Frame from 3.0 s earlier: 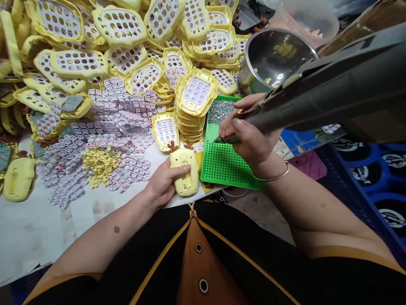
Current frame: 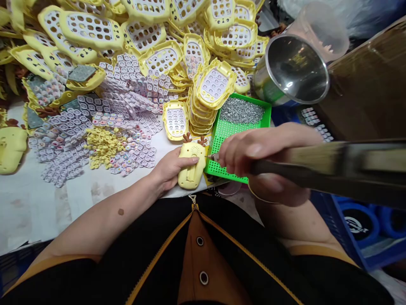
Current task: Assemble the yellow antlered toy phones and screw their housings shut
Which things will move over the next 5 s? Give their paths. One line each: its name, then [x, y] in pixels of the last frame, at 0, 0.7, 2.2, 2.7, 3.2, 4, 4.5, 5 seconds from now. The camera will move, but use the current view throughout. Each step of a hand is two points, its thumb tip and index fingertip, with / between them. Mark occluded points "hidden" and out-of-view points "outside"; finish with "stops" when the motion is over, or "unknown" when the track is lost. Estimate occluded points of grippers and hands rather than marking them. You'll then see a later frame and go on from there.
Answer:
yellow antlered toy phone: [192, 164] [191, 164] [191, 170] [192, 158] [190, 154] [191, 154] [190, 155] [191, 158]
electric screwdriver: [320, 167] [326, 98] [310, 148] hidden [373, 108] [351, 168] [317, 223] [344, 260]
left hand: [204, 162]/[202, 150] [204, 159]/[201, 148] [203, 166]/[204, 156] [199, 148]/[196, 141] [201, 150]/[193, 137] [199, 150]/[190, 135] [197, 150]/[190, 135] [199, 151]/[191, 138]
right hand: [249, 175]/[244, 155] [250, 117]/[251, 104] [204, 165]/[199, 149] [273, 169]/[276, 138] [274, 121]/[276, 108] [302, 167]/[307, 146] [231, 213]/[238, 203] [244, 233]/[244, 218]

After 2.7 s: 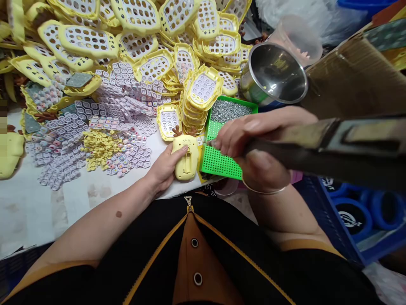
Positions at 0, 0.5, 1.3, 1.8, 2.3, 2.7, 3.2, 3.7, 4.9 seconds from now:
electric screwdriver: hidden [327, 103] [305, 152] [279, 201] [300, 228] [333, 106] [314, 101] [313, 131] [236, 232]
left hand: [191, 147]/[189, 140] [193, 148]/[186, 137] [191, 148]/[183, 135] stops
right hand: [247, 155]/[247, 129] [253, 118]/[255, 107] [273, 154]/[275, 136] [218, 201]/[223, 190] [227, 216]/[226, 202] [262, 115]/[262, 105] [250, 113]/[251, 106] [270, 129]/[268, 122] [187, 212]/[194, 207]

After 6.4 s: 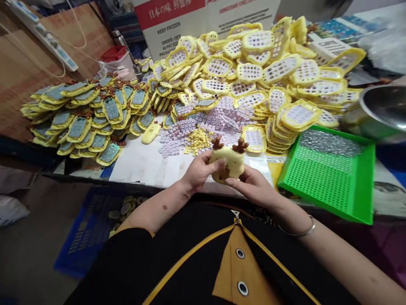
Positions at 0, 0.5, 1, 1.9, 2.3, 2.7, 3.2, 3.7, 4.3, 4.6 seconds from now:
yellow antlered back housing with circuit board: [151, 133] [151, 133] [149, 130] [216, 174] [219, 177] [220, 179] [216, 179] [212, 169] [212, 156] [206, 157]
yellow front housing with keypad: [254, 139] [254, 139] [254, 139] [254, 139] [254, 139] [254, 139] [254, 139] [255, 134] [233, 151] [228, 158]
left hand: [226, 162]/[225, 158] [143, 153]/[139, 146] [154, 133]/[145, 126] [222, 177]/[229, 169] [227, 183]/[230, 172] [227, 185]/[229, 172] [221, 183]/[231, 175] [217, 170]/[225, 165] [218, 152]/[222, 145] [211, 153]/[214, 152]
right hand: [225, 183]/[220, 171] [207, 190]/[203, 186] [209, 178]/[206, 181] [231, 148]/[227, 146] [227, 156]/[231, 156] [224, 157]/[230, 159] [232, 158]/[236, 164] [252, 148]/[252, 153] [239, 171]/[232, 169] [243, 172]/[237, 163]

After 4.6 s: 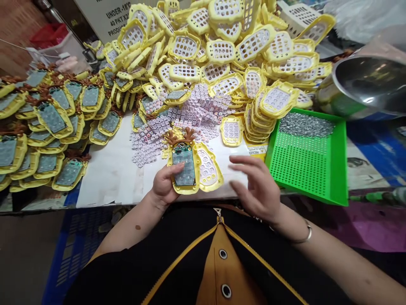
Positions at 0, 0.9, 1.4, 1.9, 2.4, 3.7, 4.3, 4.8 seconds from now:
yellow antlered back housing with circuit board: [184, 166] [182, 161] [187, 159] [193, 159] [196, 179] [202, 184] [204, 173] [208, 177]
yellow front housing with keypad: [207, 167] [208, 158] [194, 159] [199, 159] [193, 181] [204, 178] [207, 169] [212, 173]
left hand: [187, 165]/[192, 160] [167, 145]/[188, 147] [189, 150]/[187, 139] [200, 158]/[193, 138] [189, 158]/[194, 145] [216, 188]/[214, 162] [218, 182]/[210, 162] [222, 187]/[215, 166]
right hand: [225, 182]/[217, 172] [207, 170]/[204, 147] [189, 174]/[195, 149] [193, 181]/[195, 150] [205, 191]/[186, 177] [209, 187]/[209, 192] [212, 173]/[202, 171] [213, 176]/[205, 173]

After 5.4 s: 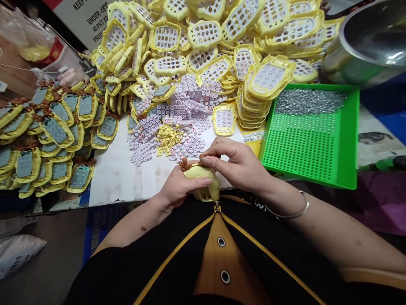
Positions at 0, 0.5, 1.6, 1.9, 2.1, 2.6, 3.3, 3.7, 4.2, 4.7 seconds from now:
yellow antlered back housing with circuit board: [203, 181] [190, 169] [194, 169] [199, 166] [200, 166] [201, 167] [185, 152] [177, 158] [165, 151] [167, 158]
yellow front housing with keypad: [203, 176] [190, 165] [194, 166] [198, 164] [199, 163] [200, 164] [185, 149] [178, 154] [166, 147] [169, 153]
left hand: [213, 180]/[208, 166] [199, 173]/[196, 150] [202, 173]/[203, 159] [207, 170]/[210, 160] [203, 171]/[205, 159] [202, 173]/[203, 161] [184, 164]/[185, 154] [174, 160]/[181, 149] [153, 147]/[171, 139] [151, 147]/[172, 136]
right hand: [199, 159]/[200, 164] [197, 171]/[193, 166] [201, 169]/[201, 149] [203, 159]/[205, 161] [197, 165]/[206, 160] [200, 166]/[214, 161] [200, 163]/[206, 148] [177, 181]/[182, 172] [170, 176]/[173, 158] [168, 172]/[171, 152]

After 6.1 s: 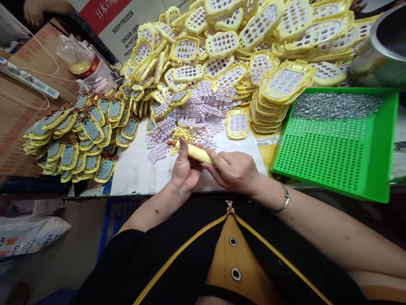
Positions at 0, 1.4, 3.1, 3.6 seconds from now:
yellow antlered back housing with circuit board: [195, 154] [213, 152] [257, 151] [256, 153]
yellow front housing with keypad: [197, 151] [215, 151] [258, 149] [257, 152]
left hand: [179, 133]/[191, 147] [218, 145]/[221, 139] [272, 147]/[269, 141] [272, 147]/[272, 141]
right hand: [203, 165]/[206, 150] [300, 192]/[338, 191] [400, 72]/[384, 53] [296, 120]/[285, 114]

